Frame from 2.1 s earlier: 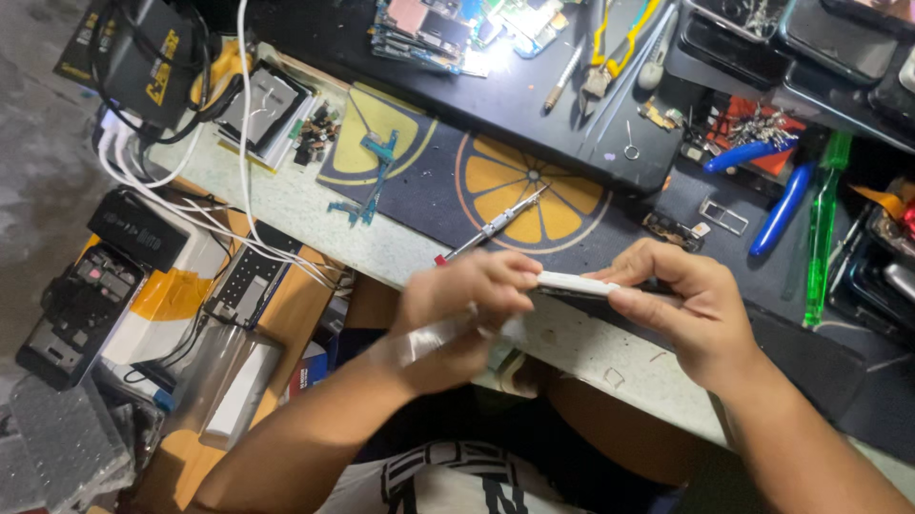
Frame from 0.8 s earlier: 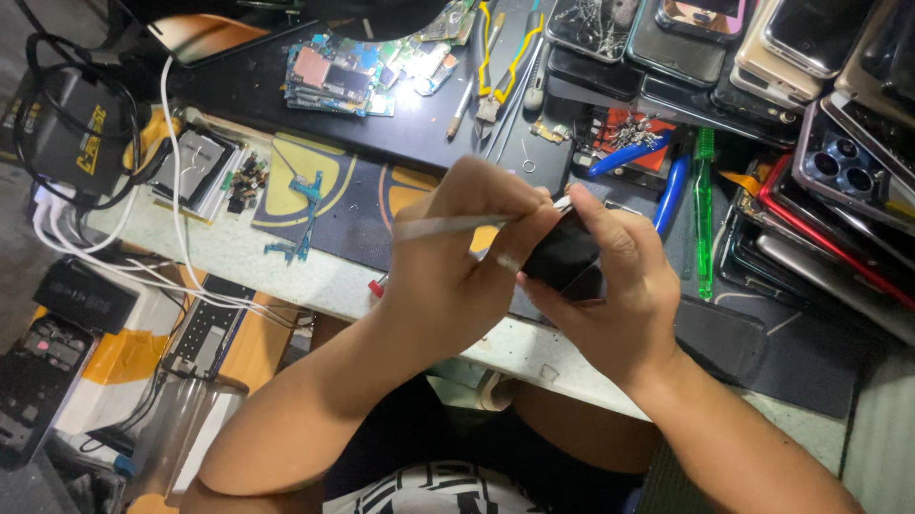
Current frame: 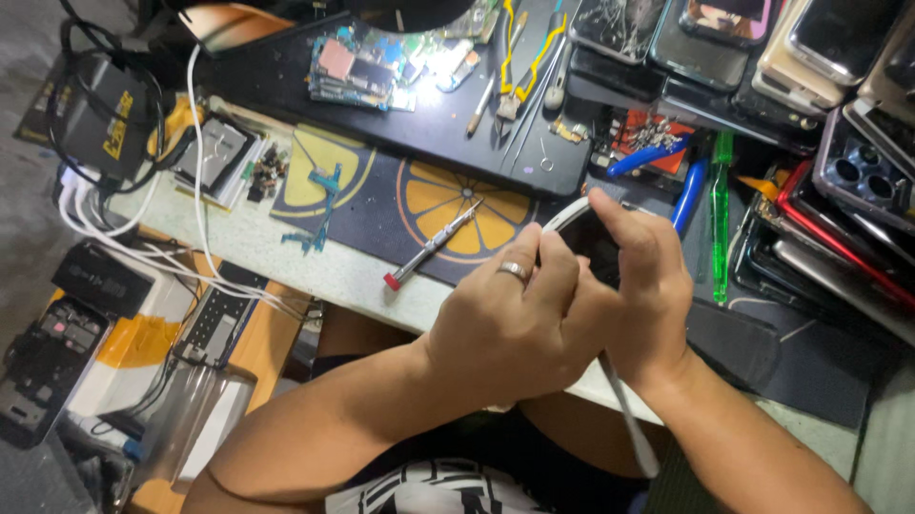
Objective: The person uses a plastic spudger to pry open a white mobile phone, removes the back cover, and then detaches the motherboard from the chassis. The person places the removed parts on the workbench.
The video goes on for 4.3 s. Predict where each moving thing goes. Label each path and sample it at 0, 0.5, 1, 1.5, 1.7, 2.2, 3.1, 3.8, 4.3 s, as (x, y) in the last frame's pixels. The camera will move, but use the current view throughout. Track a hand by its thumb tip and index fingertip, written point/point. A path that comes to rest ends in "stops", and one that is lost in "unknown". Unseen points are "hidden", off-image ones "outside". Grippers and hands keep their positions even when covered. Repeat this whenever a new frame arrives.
white phone housing frame: (569, 214) (574, 217) (596, 209) (598, 217) (604, 212) (612, 218) (608, 214) (612, 210) (611, 205)
phone body with black screen: (595, 250) (597, 245) (606, 267) (604, 257) (605, 262) (614, 263) (606, 259) stops
thin gray spudger: (618, 393) (639, 407) (610, 399) (582, 392) (516, 305) (581, 403) (485, 254) (624, 403) (492, 237)
left hand: (584, 280)/(576, 267) (598, 282)/(582, 302) (579, 252)/(569, 250) (582, 298)/(583, 293) (573, 242)/(556, 263) (594, 284)/(582, 293) (575, 230)/(547, 235) (616, 265)/(589, 292) (577, 224)/(550, 222)
right hand: (573, 253)/(601, 200) (569, 257)/(609, 208) (557, 256)/(623, 202) (563, 263)/(608, 217) (570, 246)/(621, 215) (579, 250)/(634, 226) (555, 254)/(631, 222) (599, 243)/(636, 215) (555, 244)/(635, 210)

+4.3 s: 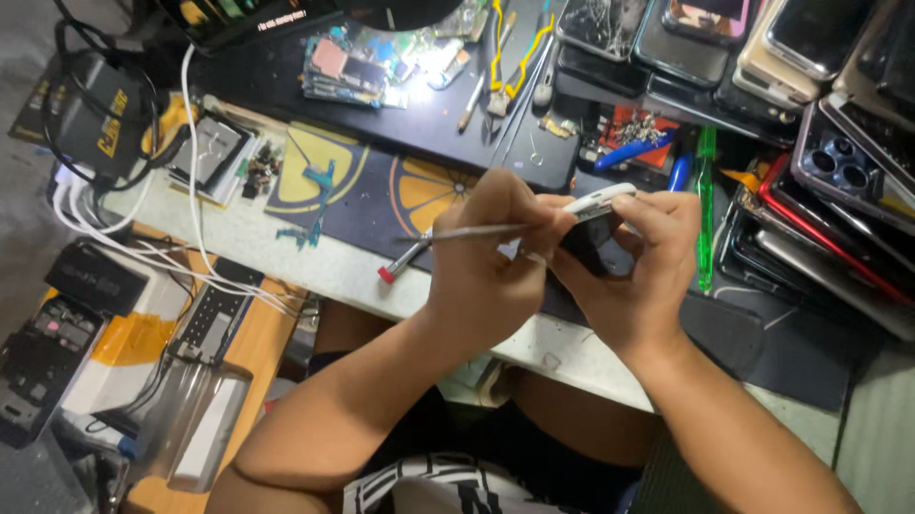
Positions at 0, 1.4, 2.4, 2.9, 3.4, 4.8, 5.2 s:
white phone housing frame: (599, 198) (573, 202) (602, 229) (618, 235) (614, 238) (616, 232) (609, 236)
phone body with black screen: (598, 246) (568, 239) (602, 243) (621, 245) hidden (623, 255) (620, 250)
thin gray spudger: (483, 231) (481, 182) (453, 316) (529, 363) (570, 393) (565, 387) (489, 332)
left hand: (566, 217)/(540, 215) (566, 185)/(534, 184) (547, 274)/(531, 272) (609, 287)/(592, 281) (615, 290)/(598, 301) (584, 272)/(561, 293) (554, 275)/(539, 276)
right hand: (547, 239)/(623, 204) (547, 248)/(574, 220) (667, 216)/(672, 221) (692, 221)/(684, 222) (696, 229)/(690, 236) (682, 218)/(678, 238) (679, 217)/(677, 202)

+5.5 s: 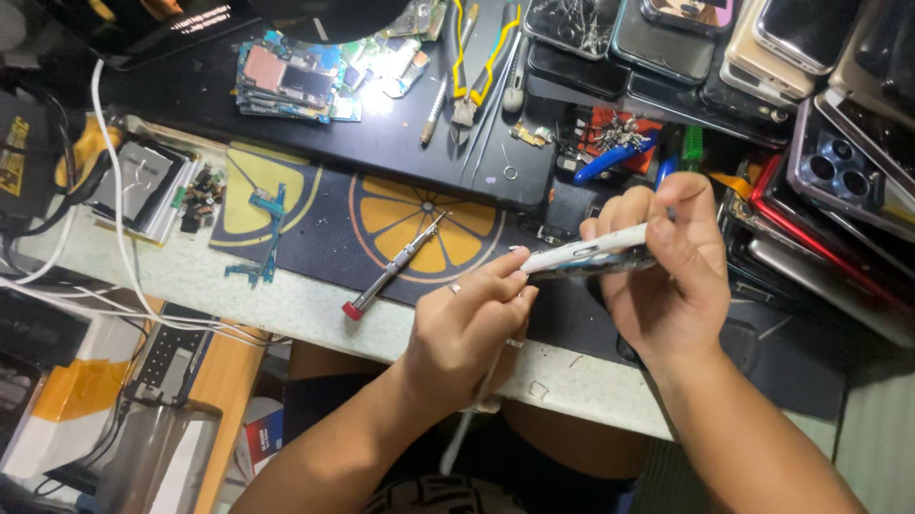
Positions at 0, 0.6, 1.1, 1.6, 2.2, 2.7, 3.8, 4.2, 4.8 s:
white phone housing frame: (588, 250) (588, 249) (554, 264) (505, 279) (524, 273) (534, 265) (530, 276) (529, 274) (532, 282)
phone body with black screen: (598, 266) (588, 272) (555, 277) (509, 288) (523, 288) (535, 276) (531, 289) (528, 288) (531, 297)
thin gray spudger: (483, 388) (477, 380) (466, 385) (457, 423) (363, 350) (442, 395) (414, 328) (401, 291) (406, 333)
left hand: (532, 296)/(526, 299) (530, 286)/(514, 292) (502, 302)/(489, 301) (473, 324)/(465, 319) (444, 318)/(414, 308) (483, 322)/(487, 310) (492, 298)/(466, 294) (485, 287)/(463, 290) (490, 304)/(465, 306)
right hand: (666, 228)/(665, 213) (631, 264)/(654, 136) (600, 301)/(599, 142) (566, 366)/(542, 297) (554, 276)/(561, 269) (570, 263)/(576, 263) (563, 273)/(575, 270) (557, 274)/(573, 269) (558, 286)/(569, 274)

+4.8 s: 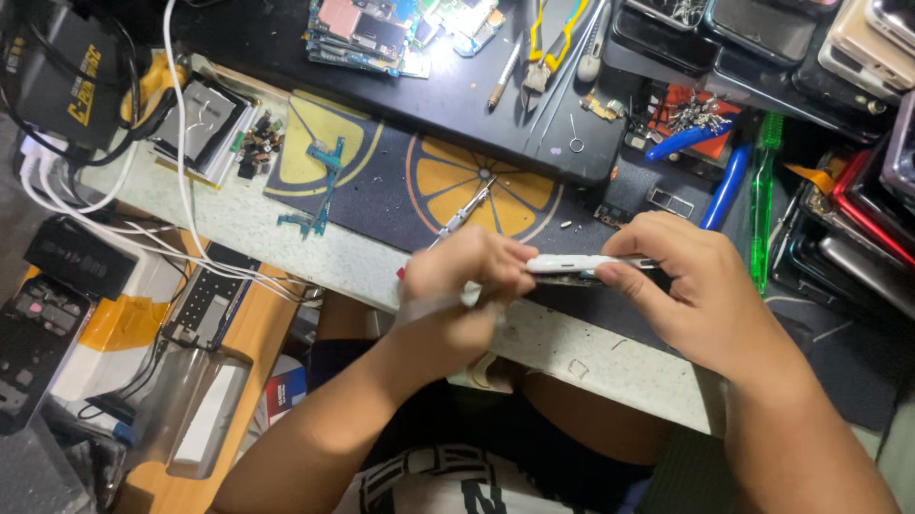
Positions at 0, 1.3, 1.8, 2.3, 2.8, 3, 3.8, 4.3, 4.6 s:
white phone housing frame: (575, 264) (561, 280) (564, 278) (565, 276) (568, 276) (568, 276) (561, 278) (560, 287) (567, 293)
phone body with black screen: (572, 278) (568, 279) (569, 275) (571, 273) (574, 273) (574, 273) (565, 276) (572, 283) (589, 289)
thin gray spudger: (443, 301) (444, 437) (431, 440) (429, 431) (424, 402) (433, 412) (439, 379) (499, 370) (502, 360)
left hand: (530, 281)/(506, 280) (508, 340)/(480, 364) (504, 339)/(473, 360) (494, 334)/(475, 347) (484, 314)/(486, 312) (502, 322)/(498, 318) (500, 305)/(499, 286) (540, 338)/(497, 306) (531, 337)/(504, 294)
right hand: (599, 270)/(611, 260) (581, 321)/(579, 303) (588, 313)/(588, 305) (599, 311)/(593, 302) (600, 316)/(594, 302) (602, 312)/(589, 293) (582, 323)/(593, 304) (585, 338)/(589, 309) (579, 337)/(591, 319)

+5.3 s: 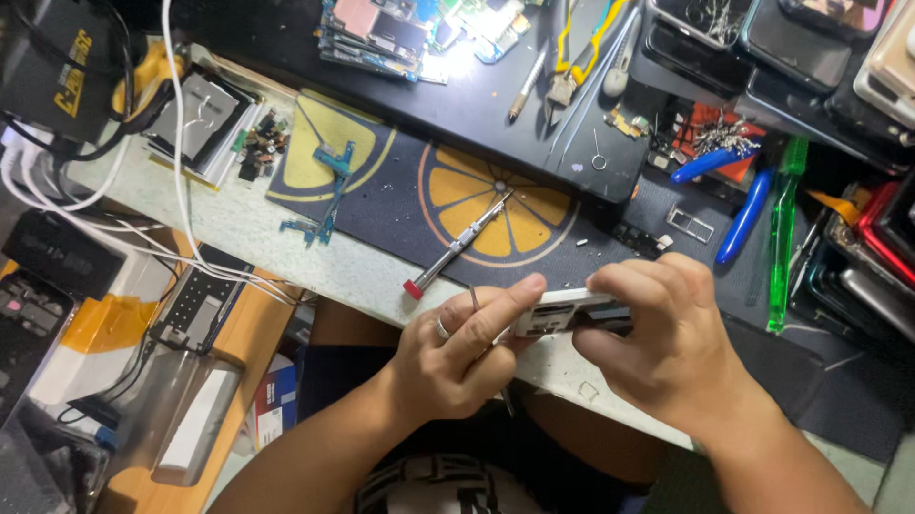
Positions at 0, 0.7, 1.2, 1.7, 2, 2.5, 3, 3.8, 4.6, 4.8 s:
white phone housing frame: (565, 304) (570, 297) (571, 293) (592, 246) (617, 211) (610, 196) (607, 195) (610, 202) (597, 208) (598, 206)
phone body with black screen: (579, 316) (584, 306) (577, 280) (594, 271) (635, 259) (624, 251) (621, 251) (619, 256) (615, 262) (614, 264)
thin gray spudger: (502, 385) (485, 363) (453, 360) (476, 293) (459, 316) (455, 299) (473, 307) (441, 275) (451, 211) (456, 198)
left hand: (523, 331)/(475, 358) (528, 323)/(467, 356) (529, 293)/(528, 270) (554, 254)/(572, 253) (527, 252)/(544, 233) (551, 268)/(543, 232) (560, 269)/(549, 241) (533, 251)/(534, 229) (531, 222)/(523, 223) (527, 210)/(521, 209)
right hand: (585, 336)/(585, 333) (577, 316)/(604, 324) (605, 301)/(600, 284) (640, 252)/(628, 252) (687, 222)/(664, 225) (676, 218)/(661, 220) (676, 220)/(660, 218) (679, 227)/(661, 226) (661, 237)/(650, 235) (659, 231)/(644, 228)

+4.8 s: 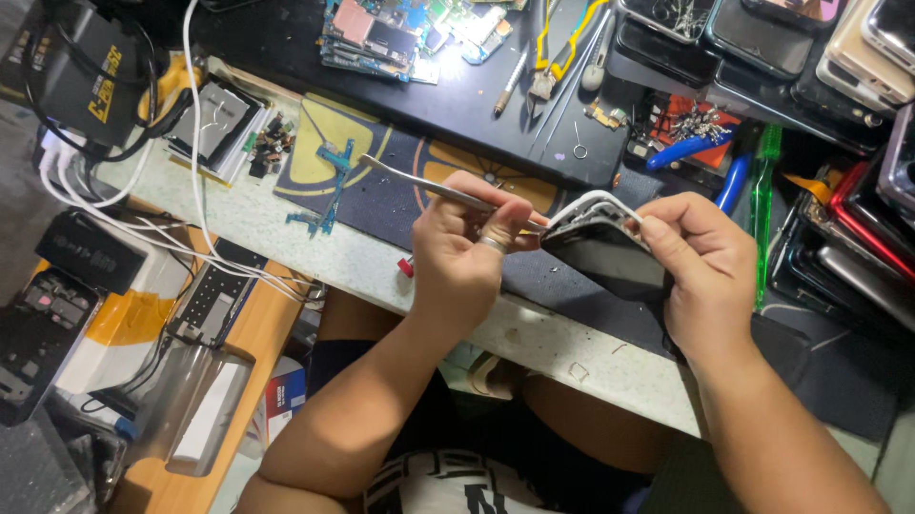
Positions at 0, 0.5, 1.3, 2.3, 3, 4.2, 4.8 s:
white phone housing frame: (590, 201) (605, 197) (662, 215) (620, 218) (620, 230) (637, 221) (642, 197)
phone body with black screen: (608, 257) (618, 248) (654, 260) (618, 247) (621, 252) (600, 252) (635, 245)
thin gray spudger: (452, 194) (524, 334) (520, 344) (485, 310) hidden (501, 190) (595, 303)
left hand: (520, 204)/(514, 204) (564, 272)/(574, 237) (620, 278)/(606, 252) (578, 272)/(558, 249) (586, 274)/(573, 256) (601, 214)/(572, 210) (587, 272)/(596, 245)
right hand: (650, 223)/(636, 221) (576, 276)/(650, 194) (626, 238)/(651, 214) (641, 211)/(639, 222) (636, 225)/(638, 240) (642, 221)/(637, 221) (702, 193)/(684, 207)

